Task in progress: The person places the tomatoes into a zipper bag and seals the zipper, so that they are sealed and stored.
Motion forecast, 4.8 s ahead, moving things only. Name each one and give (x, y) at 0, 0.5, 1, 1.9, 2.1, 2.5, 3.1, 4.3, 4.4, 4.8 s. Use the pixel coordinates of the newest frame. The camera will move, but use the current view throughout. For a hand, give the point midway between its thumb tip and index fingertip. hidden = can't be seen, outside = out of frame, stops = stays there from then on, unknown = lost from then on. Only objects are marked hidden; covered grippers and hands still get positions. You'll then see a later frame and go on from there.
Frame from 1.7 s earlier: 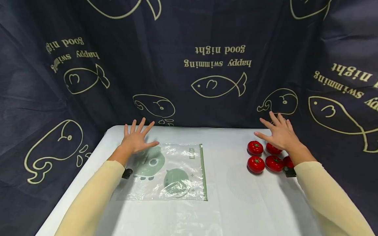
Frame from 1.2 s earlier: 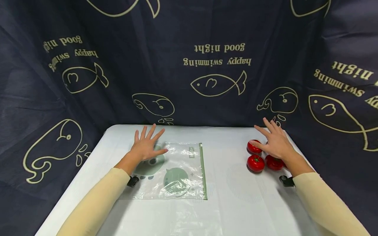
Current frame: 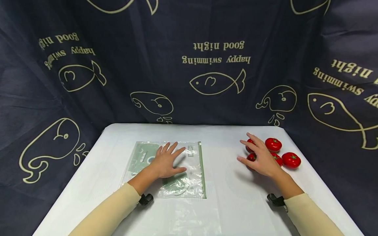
left hand: (186, 158) (188, 165) (191, 166) (191, 171) (190, 170) unknown
right hand: (241, 152) (227, 157) (218, 160) (208, 164) (207, 165) (204, 166) (202, 169) stops

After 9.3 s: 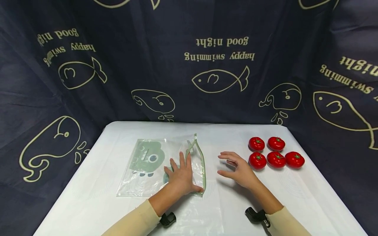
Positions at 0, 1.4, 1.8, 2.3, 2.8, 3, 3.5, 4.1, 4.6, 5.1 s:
right hand: (219, 166) (296, 155) (304, 156) (305, 156) (301, 157) (300, 157) (298, 157) (299, 156) stops

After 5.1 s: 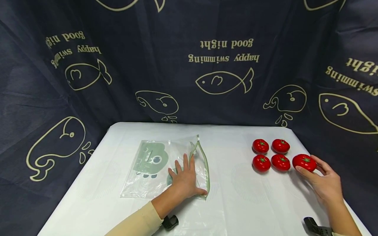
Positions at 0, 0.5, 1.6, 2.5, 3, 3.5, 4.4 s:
red tomato: (304, 163) (294, 163) (259, 164) (230, 164) (217, 164) (211, 163) (203, 158)
right hand: (307, 161) (295, 161) (262, 164) (233, 166) (220, 165) (213, 164) (204, 159)

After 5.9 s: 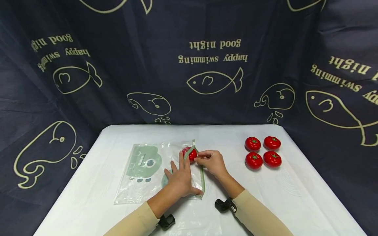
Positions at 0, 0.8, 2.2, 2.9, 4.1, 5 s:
right hand: (196, 159) (212, 163) (263, 162) (277, 156) (274, 157) (274, 158)

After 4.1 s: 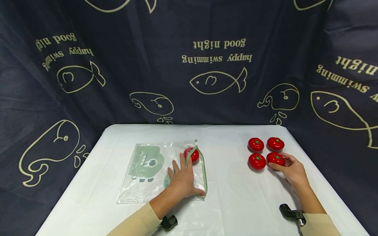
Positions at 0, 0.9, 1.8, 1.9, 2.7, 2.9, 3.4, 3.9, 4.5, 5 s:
red tomato: (276, 160) (277, 161) (276, 163) (275, 164) (255, 167) (249, 167) (235, 164) (224, 162) (214, 160) (209, 160)
right hand: (277, 158) (278, 159) (279, 162) (277, 163) (259, 167) (253, 167) (239, 165) (227, 163) (216, 161) (211, 161)

